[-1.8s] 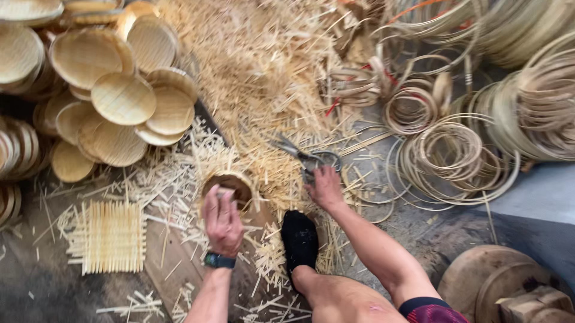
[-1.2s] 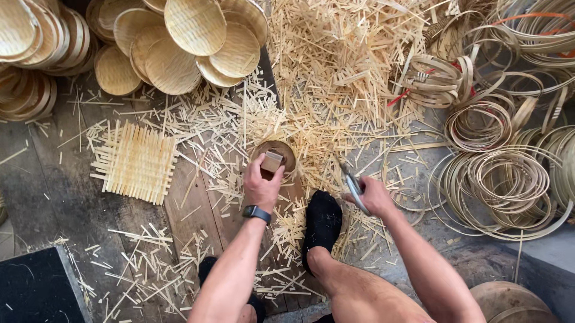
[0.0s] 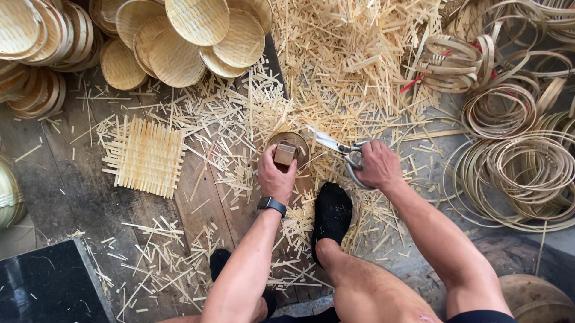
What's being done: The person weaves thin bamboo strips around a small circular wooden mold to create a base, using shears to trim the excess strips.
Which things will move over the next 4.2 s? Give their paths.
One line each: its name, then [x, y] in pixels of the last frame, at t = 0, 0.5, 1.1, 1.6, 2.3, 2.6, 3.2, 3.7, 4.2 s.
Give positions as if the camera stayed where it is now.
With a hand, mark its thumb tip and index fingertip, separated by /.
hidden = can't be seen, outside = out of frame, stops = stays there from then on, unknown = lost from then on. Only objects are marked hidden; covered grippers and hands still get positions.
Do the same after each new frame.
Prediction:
metal shears: [343, 152] [331, 152] [336, 149] [336, 148] [337, 149] [331, 149] [348, 143] [364, 136] [364, 136]
round wooden mold with block handle: [287, 153] [293, 158] [289, 158] [286, 154] [290, 158] [289, 158] [290, 160] [295, 166] [295, 167]
small round woven bamboo tray: [289, 135] [296, 139] [291, 139] [291, 138] [295, 139] [294, 141] [295, 140] [300, 145] [301, 146]
left hand: [294, 161]/[274, 146] [290, 168]/[293, 148] [291, 167]/[281, 144] [298, 163]/[293, 147] [300, 171]/[289, 152] [299, 169]/[297, 152] [287, 172]/[296, 156] [281, 163]/[272, 155] [279, 162]/[272, 159]
right hand: [350, 157]/[367, 151] [344, 159]/[359, 148] [354, 151]/[361, 145] [350, 153]/[362, 145] [357, 151]/[363, 145] [350, 155]/[357, 146] [355, 153]/[371, 150] [309, 153]/[310, 154] [312, 155]/[311, 154]

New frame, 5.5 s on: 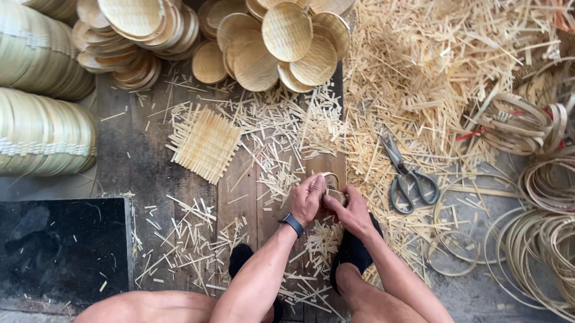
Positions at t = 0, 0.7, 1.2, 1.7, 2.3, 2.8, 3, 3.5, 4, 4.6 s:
round wooden mold with block handle: [329, 194] [329, 196] [312, 180] [317, 180] hidden hidden hidden hidden hidden hidden
small round woven bamboo tray: [327, 178] [281, 37] stops
woven bamboo strip mat: [207, 144] [207, 144] [207, 144] [203, 138] [314, 180] [316, 180] [314, 183] [303, 187] stops
left hand: [321, 179]/[321, 174] [289, 141]/[291, 147] [265, 161]/[254, 149] [206, 156]/[209, 160] [308, 217]/[304, 202] [292, 184]/[286, 177] [295, 180]/[276, 169] [290, 179]/[278, 171] [316, 189]/[315, 182] [318, 171]/[319, 166]
right hand: [326, 198]/[336, 197] [343, 191]/[335, 196] [329, 185]/[325, 182] [333, 188]/[329, 191] [336, 183]/[337, 177] [338, 181]/[342, 175] [377, 181]/[387, 177] [439, 231]/[458, 221] [420, 215]/[423, 216] outside

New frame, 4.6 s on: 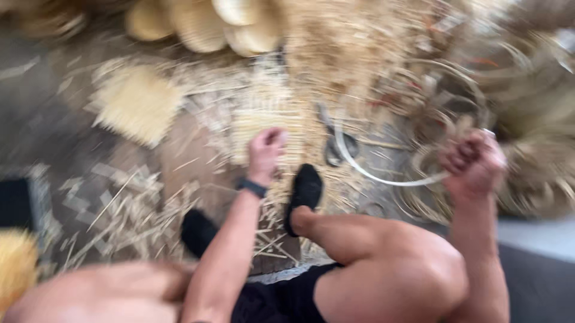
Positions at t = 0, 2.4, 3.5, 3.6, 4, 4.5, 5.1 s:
small bamboo ring: hidden hidden hidden hidden hidden [391, 101] [349, 142]
bunch of large bamboo hoops: hidden [570, 136] [548, 157] stops
bunch of small bamboo rings: hidden outside [451, 164] [451, 164] [440, 177] [436, 168] [436, 168]
thin small bamboo ring: hidden [425, 167] [362, 122] [372, 126] [360, 200] hidden hidden
right hand: [484, 131]/[476, 146] outside [374, 158]/[385, 141] [359, 148]/[366, 126] [407, 146]/[406, 146] [428, 115]/[412, 113] [347, 115]/[345, 105]

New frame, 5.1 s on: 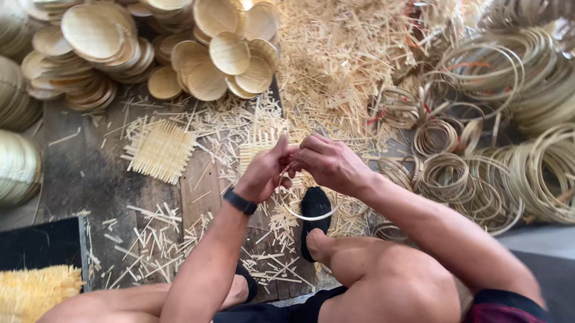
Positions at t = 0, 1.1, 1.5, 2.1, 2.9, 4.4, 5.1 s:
woven bamboo strip mat: [259, 154] [259, 154] [259, 154] [259, 154] [276, 165] [283, 170] [286, 172]
small bamboo ring: [307, 190] [275, 174] [280, 173] [279, 162] [276, 167] hidden hidden
left hand: [283, 137]/[300, 157] [256, 145]/[259, 156] [259, 144]/[263, 159] [257, 156]/[255, 154] [256, 165]/[253, 164] [273, 163]/[275, 163] [287, 149]/[282, 156]
right hand: [301, 165]/[296, 157] [293, 140]/[295, 156] [295, 140]/[307, 157] [298, 153]/[300, 150] [295, 161]/[297, 158] [296, 183]/[296, 198] [299, 158]/[301, 165]

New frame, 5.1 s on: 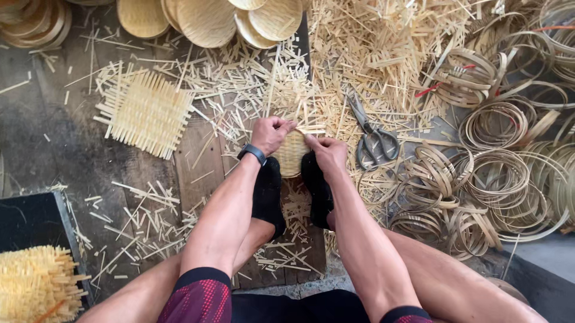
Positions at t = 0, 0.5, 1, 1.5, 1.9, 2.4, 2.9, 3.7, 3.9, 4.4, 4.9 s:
metal shears: [369, 133] [369, 133] [371, 136] [382, 142] [357, 170] [345, 142] [343, 140] [352, 136] [351, 134] stops
round wooden mold with block handle: hidden hidden [286, 145] [288, 129] [291, 128] [302, 136] [306, 140] [306, 135] [306, 136] [309, 140] [309, 140]
woven bamboo strip mat: [292, 148] [287, 148] [289, 126] [288, 111] [291, 108] [303, 116] [306, 123] stops
left hand: [296, 121]/[289, 127] [291, 131]/[287, 120] [285, 166]/[287, 159] [291, 143]/[288, 122] [300, 132]/[277, 118] [312, 142]/[295, 124] [311, 150]/[302, 125] [317, 147]/[303, 125] [311, 147]/[306, 124] [306, 151]/[315, 131] [317, 151]/[318, 137]
right hand: [309, 135]/[311, 142] [340, 124]/[342, 134] [369, 157]/[381, 143] [366, 163]/[371, 158] [348, 185]/[363, 169] [352, 154]/[367, 147] [357, 147]/[367, 144] [358, 147]/[376, 134] [369, 138]/[375, 135] [361, 143]/[373, 132] [359, 145]/[372, 135]

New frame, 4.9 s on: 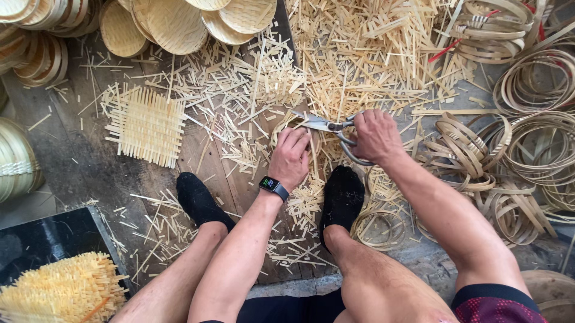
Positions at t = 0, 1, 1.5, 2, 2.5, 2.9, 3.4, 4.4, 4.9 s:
metal shears: [336, 128] [344, 131] [354, 126] [368, 102] stops
round wooden mold with block handle: [298, 139] [296, 138] [297, 145] [303, 155] [302, 145] [298, 149] [302, 166] [309, 159] [294, 154]
woven bamboo strip mat: [293, 120] [293, 121] [296, 126] [305, 135] [302, 125] [293, 130] [287, 154] outside outside
left hand: [307, 149]/[306, 135] [298, 153]/[297, 129] [296, 157]/[298, 134] [290, 145]/[286, 139] [281, 147]/[284, 148] [284, 155]/[284, 152] [295, 147]/[294, 141] [264, 126]/[269, 135] [209, 132]/[193, 127]
right hand: [355, 138]/[369, 126] [359, 137]/[370, 131] [366, 138]/[379, 135] [319, 144]/[320, 143] [322, 147]/[324, 151] [316, 151]/[327, 146] [291, 182]/[307, 158] [324, 159]/[317, 151] [310, 155]/[307, 159]

